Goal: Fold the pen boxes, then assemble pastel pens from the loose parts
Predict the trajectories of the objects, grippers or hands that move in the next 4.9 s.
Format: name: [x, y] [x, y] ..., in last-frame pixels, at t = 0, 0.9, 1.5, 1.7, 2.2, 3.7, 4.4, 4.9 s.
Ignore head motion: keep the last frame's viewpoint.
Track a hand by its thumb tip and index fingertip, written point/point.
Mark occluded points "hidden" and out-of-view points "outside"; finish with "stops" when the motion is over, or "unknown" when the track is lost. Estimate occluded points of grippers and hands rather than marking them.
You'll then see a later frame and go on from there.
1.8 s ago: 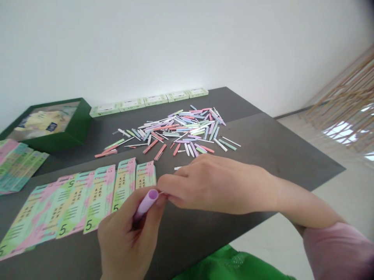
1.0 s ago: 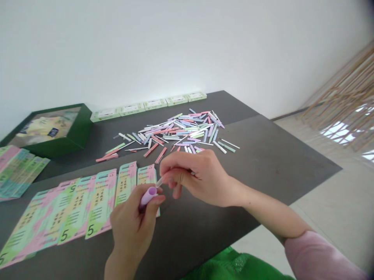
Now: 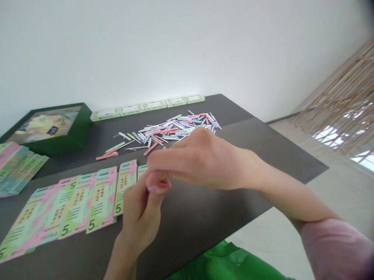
purple pen: [150, 188] [132, 131] [128, 137] [129, 137] [163, 151] [132, 229] [137, 201] [136, 198]
left hand: [161, 179]/[166, 192] [112, 111]/[146, 140] [109, 112]/[127, 107] [110, 115]/[129, 111] [168, 155]/[163, 158] [137, 221]/[141, 216] [133, 214]/[142, 192] [137, 208]/[147, 195]
right hand: [156, 170]/[162, 178] [96, 85]/[140, 121] [88, 106]/[139, 124] [88, 104]/[138, 122] [193, 141]/[192, 150] [182, 154]/[179, 155] [151, 192]/[167, 201] [141, 186]/[151, 196]

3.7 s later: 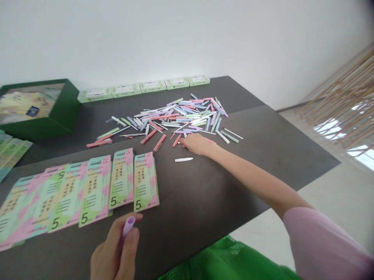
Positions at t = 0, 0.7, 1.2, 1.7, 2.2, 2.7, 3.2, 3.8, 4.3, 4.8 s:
purple pen: [127, 228] [131, 203] [127, 202] [107, 204] [100, 186] [111, 187] hidden hidden [96, 127] [104, 138]
left hand: [133, 220]/[138, 212] [126, 219]/[138, 191] [129, 217]/[143, 197] [101, 218]/[122, 205] [79, 164]/[76, 160] [81, 176]/[86, 146] unknown
right hand: [183, 144]/[180, 144] [147, 195]/[170, 209] [133, 190]/[148, 201] unknown

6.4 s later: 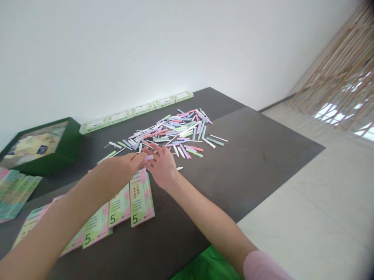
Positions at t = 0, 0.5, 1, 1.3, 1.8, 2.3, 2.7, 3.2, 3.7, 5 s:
purple pen: [148, 159] [147, 160] [124, 170] [88, 167] [73, 179] [72, 203] [58, 219] [36, 235] outside [27, 245]
left hand: [140, 164]/[145, 161] [143, 165]/[144, 163] [117, 150]/[125, 167] [71, 151]/[91, 157] [44, 168]/[70, 165] outside/[12, 168] outside/[33, 188] unknown
right hand: [162, 147]/[151, 143] [157, 142]/[135, 138] [97, 125]/[66, 117] [125, 152]/[129, 154] [75, 210]/[93, 192] [103, 197]/[105, 191] [106, 199]/[107, 204] [85, 207]/[90, 214] [75, 229]/[86, 222] [35, 271]/[44, 267]

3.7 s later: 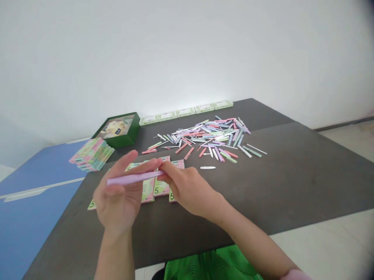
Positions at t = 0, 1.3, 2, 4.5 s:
purple pen: [136, 178] [135, 177] [179, 161] [117, 167]
left hand: [104, 182]/[131, 154] [117, 164]/[129, 157] [176, 153]/[185, 160] [86, 156]/[116, 154]
right hand: [158, 177]/[158, 177] [147, 188]/[143, 191] [179, 166]/[176, 173] [195, 151]/[172, 145]

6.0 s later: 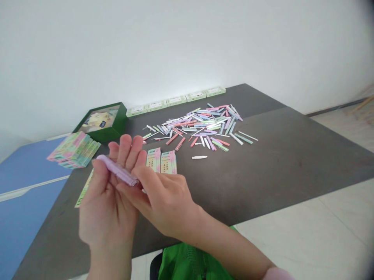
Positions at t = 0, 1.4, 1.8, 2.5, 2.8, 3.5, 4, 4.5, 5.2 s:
purple pen: [118, 170] [105, 178] [139, 161] [129, 163] [127, 163] [127, 155] [132, 167] [125, 180] [125, 137]
left hand: [96, 164]/[112, 142] [70, 165]/[82, 183] [108, 143]/[127, 143] [117, 148]/[127, 132] [116, 151]/[126, 132] [86, 145]/[113, 141] [95, 174]/[155, 174] [91, 193]/[139, 189] [101, 111]/[119, 112]
right hand: [120, 187]/[132, 181] [181, 147]/[156, 142] [168, 147]/[143, 142] [132, 180]/[135, 172] [133, 177]/[131, 168] [146, 162]/[149, 157] [160, 151]/[154, 165] [155, 163]/[147, 169] [160, 141]/[153, 139]

